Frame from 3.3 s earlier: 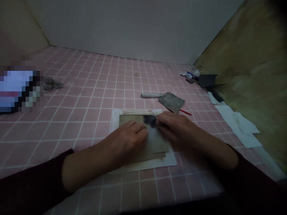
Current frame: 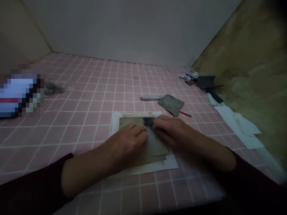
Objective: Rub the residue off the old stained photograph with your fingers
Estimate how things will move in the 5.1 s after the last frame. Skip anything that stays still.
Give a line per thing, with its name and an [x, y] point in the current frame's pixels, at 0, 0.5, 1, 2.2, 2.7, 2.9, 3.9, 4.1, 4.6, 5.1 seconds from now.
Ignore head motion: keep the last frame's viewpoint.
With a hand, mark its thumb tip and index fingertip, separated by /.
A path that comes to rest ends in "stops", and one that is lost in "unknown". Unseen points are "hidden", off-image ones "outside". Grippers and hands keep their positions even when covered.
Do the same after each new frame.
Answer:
small pale ring: hidden hidden hidden [162, 120] [163, 126] [162, 126] [162, 126] [163, 126] [161, 126] [159, 137]
left hand: [145, 141]/[145, 143] [146, 141]/[145, 143] [146, 141]/[145, 143] [147, 140]/[146, 143] [146, 140]/[145, 143] [145, 140]/[144, 144] [146, 141]/[145, 144] [146, 141]/[145, 144] [143, 146]/[148, 143] [142, 147]/[148, 144]
right hand: [160, 129]/[162, 133] [159, 130]/[163, 135] [158, 131]/[159, 135] [164, 124]/[165, 128] [161, 123]/[162, 124] [161, 124]/[161, 123] [160, 124]/[164, 124] [161, 124]/[164, 124] [163, 128]/[166, 128] [159, 133]/[162, 135]

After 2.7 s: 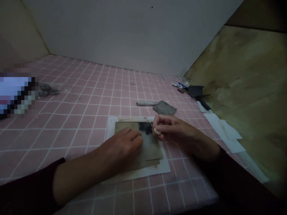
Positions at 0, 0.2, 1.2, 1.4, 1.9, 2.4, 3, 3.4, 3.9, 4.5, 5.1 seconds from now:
small pale ring: [157, 131] [156, 131] [156, 130] [157, 130] [155, 131] [153, 141] [150, 134] [152, 141] [153, 145] [152, 136] [151, 134]
left hand: [141, 144]/[140, 147] [140, 144]/[139, 148] [141, 145]/[139, 148] [140, 145]/[139, 148] [138, 150]/[142, 147] [136, 151]/[143, 148] [133, 153]/[143, 149] [131, 155]/[145, 152] [133, 154]/[146, 152] stops
right hand: [155, 128]/[156, 129] [155, 129]/[155, 128] [155, 128]/[157, 129] [155, 129]/[157, 128] [157, 133]/[159, 133] [153, 138]/[156, 140] [150, 137]/[155, 138] [151, 140]/[157, 142] [152, 140]/[157, 142] [152, 137]/[157, 138] [152, 136]/[157, 137]

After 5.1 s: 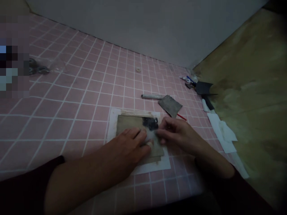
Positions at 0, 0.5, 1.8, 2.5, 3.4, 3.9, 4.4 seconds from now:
small pale ring: [156, 132] [156, 129] [156, 140] [157, 143] [158, 136] [159, 142] [157, 127]
right hand: [157, 134]/[162, 136] [157, 132]/[162, 133] [157, 138]/[161, 141] [156, 139]/[161, 143] [157, 134]/[162, 138] [158, 138]/[163, 141] [159, 131]/[163, 133]

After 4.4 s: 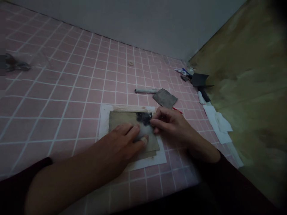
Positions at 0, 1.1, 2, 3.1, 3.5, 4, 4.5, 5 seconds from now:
small pale ring: [152, 122] [161, 127] [161, 124] [159, 124] [158, 123] [153, 133] [150, 122] hidden
right hand: [153, 126]/[158, 128] [163, 124]/[164, 125] [164, 123]/[161, 120] [160, 124]/[160, 122] [158, 124]/[159, 122] [155, 131]/[156, 135] [154, 128]/[155, 132] [152, 132]/[154, 136]

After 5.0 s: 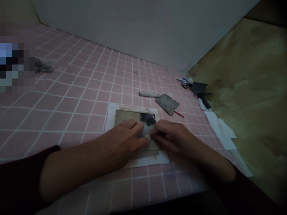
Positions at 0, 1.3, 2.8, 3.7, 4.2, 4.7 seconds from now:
right hand: [153, 130]/[155, 134] [156, 127]/[158, 131] [157, 126]/[159, 129] [157, 130]/[160, 134] [158, 125]/[160, 130] [157, 129]/[160, 134]

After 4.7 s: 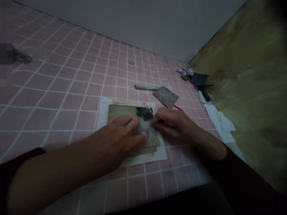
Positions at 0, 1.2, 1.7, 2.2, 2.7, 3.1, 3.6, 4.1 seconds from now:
small pale ring: hidden hidden hidden [149, 117] [162, 114] [165, 114] [156, 117] [150, 116]
left hand: [129, 139]/[144, 136] [129, 140]/[143, 137] [131, 139]/[138, 137] [131, 138]/[140, 135] stops
right hand: [156, 125]/[159, 130] [154, 126]/[157, 132] [153, 128]/[156, 133] [153, 123]/[156, 129] [161, 112]/[163, 111] [164, 111]/[167, 112] [158, 117]/[160, 118] [154, 119]/[154, 123]

